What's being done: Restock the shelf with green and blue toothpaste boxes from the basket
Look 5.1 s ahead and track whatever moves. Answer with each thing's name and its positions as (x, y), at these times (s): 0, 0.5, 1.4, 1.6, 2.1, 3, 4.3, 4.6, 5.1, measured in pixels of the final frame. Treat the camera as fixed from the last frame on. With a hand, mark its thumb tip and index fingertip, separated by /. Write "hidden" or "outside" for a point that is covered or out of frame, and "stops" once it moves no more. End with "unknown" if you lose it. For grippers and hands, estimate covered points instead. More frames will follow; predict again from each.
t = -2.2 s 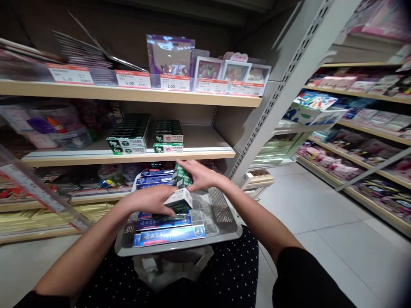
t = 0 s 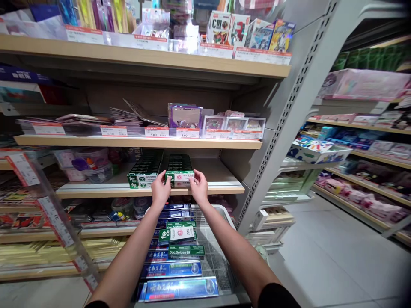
green and white toothpaste box: (177, 233) (177, 233) (177, 233) (177, 233) (176, 233) (177, 232) (180, 201) (180, 178) (181, 174)
left hand: (171, 176)/(167, 171) (170, 175)/(170, 170) (167, 190)/(164, 180) (159, 217)/(159, 211) (158, 247)/(166, 231) (162, 237)/(160, 228) (167, 203)/(165, 197) (169, 177)/(168, 173) (169, 176)/(168, 171)
right hand: (191, 177)/(193, 171) (191, 175)/(192, 171) (196, 186)/(197, 179) (198, 212)/(197, 208) (195, 241)/(187, 224) (193, 229)/(192, 225) (192, 201)/(194, 194) (190, 177)/(193, 173) (191, 174)/(192, 170)

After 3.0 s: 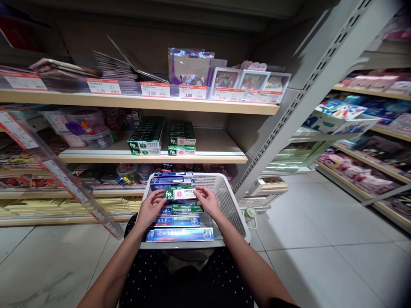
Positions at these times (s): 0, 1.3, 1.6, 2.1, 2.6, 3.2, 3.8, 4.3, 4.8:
green and white toothpaste box: (180, 194) (182, 168) (183, 146) (183, 142) stops
left hand: (166, 198)/(164, 191) (170, 169)/(168, 163) (172, 144)/(171, 140) (171, 143)/(170, 139) (171, 144)/(169, 134) (165, 187)/(166, 184) (168, 192)/(170, 188) (168, 188)/(168, 186) (169, 188)/(167, 187)
right hand: (195, 192)/(194, 189) (194, 168)/(197, 161) (193, 145)/(197, 141) (194, 142)/(196, 139) (194, 141)/(197, 137) (202, 184)/(201, 181) (197, 192)/(198, 188) (197, 187)/(197, 185) (196, 187)/(196, 184)

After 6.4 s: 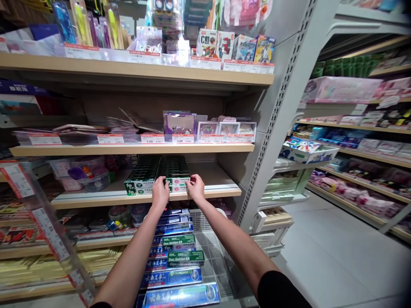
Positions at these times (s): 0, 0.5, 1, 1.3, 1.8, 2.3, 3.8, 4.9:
green and white toothpaste box: (179, 240) (179, 240) (179, 240) (179, 240) (179, 240) (177, 241) (178, 237) (178, 182)
left hand: (167, 182)/(167, 177) (165, 179)/(166, 178) (166, 179)/(167, 178) (168, 181)/(167, 175) (164, 227)/(167, 223) (163, 249)/(166, 231) (166, 239)/(164, 231) (165, 181)/(167, 177)
right hand: (187, 180)/(189, 178) (188, 177)/(188, 175) (186, 176)/(187, 172) (189, 181)/(192, 176) (196, 221)/(196, 215) (193, 245)/(190, 233) (191, 235)/(193, 229) (188, 180)/(187, 176)

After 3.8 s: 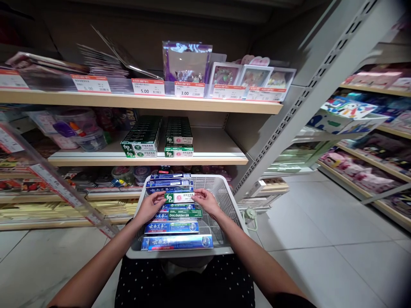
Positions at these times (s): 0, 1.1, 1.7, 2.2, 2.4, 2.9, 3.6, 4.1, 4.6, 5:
green and white toothpaste box: (179, 198) (180, 146) stops
left hand: (167, 199)/(166, 192) (166, 145)/(168, 141) (166, 142)/(168, 139) (164, 163)/(165, 156) (169, 197)/(171, 192) (172, 222)/(174, 211) (173, 214)/(172, 203) (171, 210)/(167, 206) stops
right hand: (192, 197)/(194, 192) (192, 145)/(192, 141) (192, 143)/(192, 138) (196, 159)/(198, 152) (196, 190)/(193, 185) (196, 224)/(194, 211) (197, 211)/(197, 201) (197, 208)/(197, 203) stops

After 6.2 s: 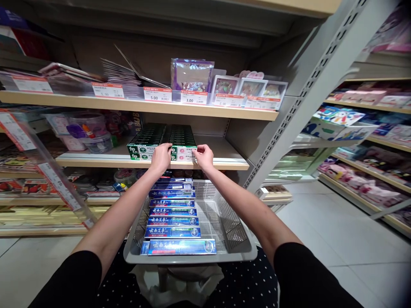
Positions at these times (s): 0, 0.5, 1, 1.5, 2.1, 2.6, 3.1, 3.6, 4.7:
blue toothpaste box: (172, 186) (172, 186) (172, 186) (178, 186) (182, 190) (183, 190) (222, 162) (225, 156) (224, 154)
left hand: (171, 149)/(174, 145) (163, 161)/(167, 155) (153, 193)/(152, 184) (163, 193)/(160, 188) (167, 190)/(165, 186) (167, 190)/(166, 186) (203, 163)/(203, 156) (208, 158)/(211, 151) (201, 167)/(209, 155)
right hand: (193, 149)/(197, 148) (198, 159)/(202, 155) (193, 194)/(194, 186) (198, 190)/(200, 186) (201, 187)/(203, 187) (201, 188)/(203, 187) (234, 161)/(243, 153) (234, 157)/(243, 150) (234, 163)/(241, 152)

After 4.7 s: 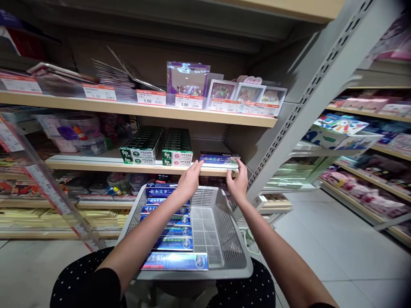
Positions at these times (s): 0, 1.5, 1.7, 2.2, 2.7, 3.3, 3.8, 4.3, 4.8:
blue toothpaste box: (163, 192) (173, 197) (173, 200) (175, 199) (175, 200) (187, 196) (224, 166) (220, 160) (221, 160)
left hand: (195, 174)/(203, 162) (155, 196)/(153, 193) (156, 195)/(154, 193) (156, 196)/(156, 192) (159, 198)/(156, 194) (171, 195)/(165, 190) (208, 164)/(206, 159) (204, 161)/(202, 157) (207, 164)/(202, 151)
right hand: (230, 170)/(237, 159) (191, 199)/(195, 195) (194, 197)/(197, 196) (196, 196)/(196, 191) (191, 199)/(195, 190) (201, 197)/(208, 187) (237, 168)/(245, 159) (232, 163)/(237, 154) (232, 165)/(244, 154)

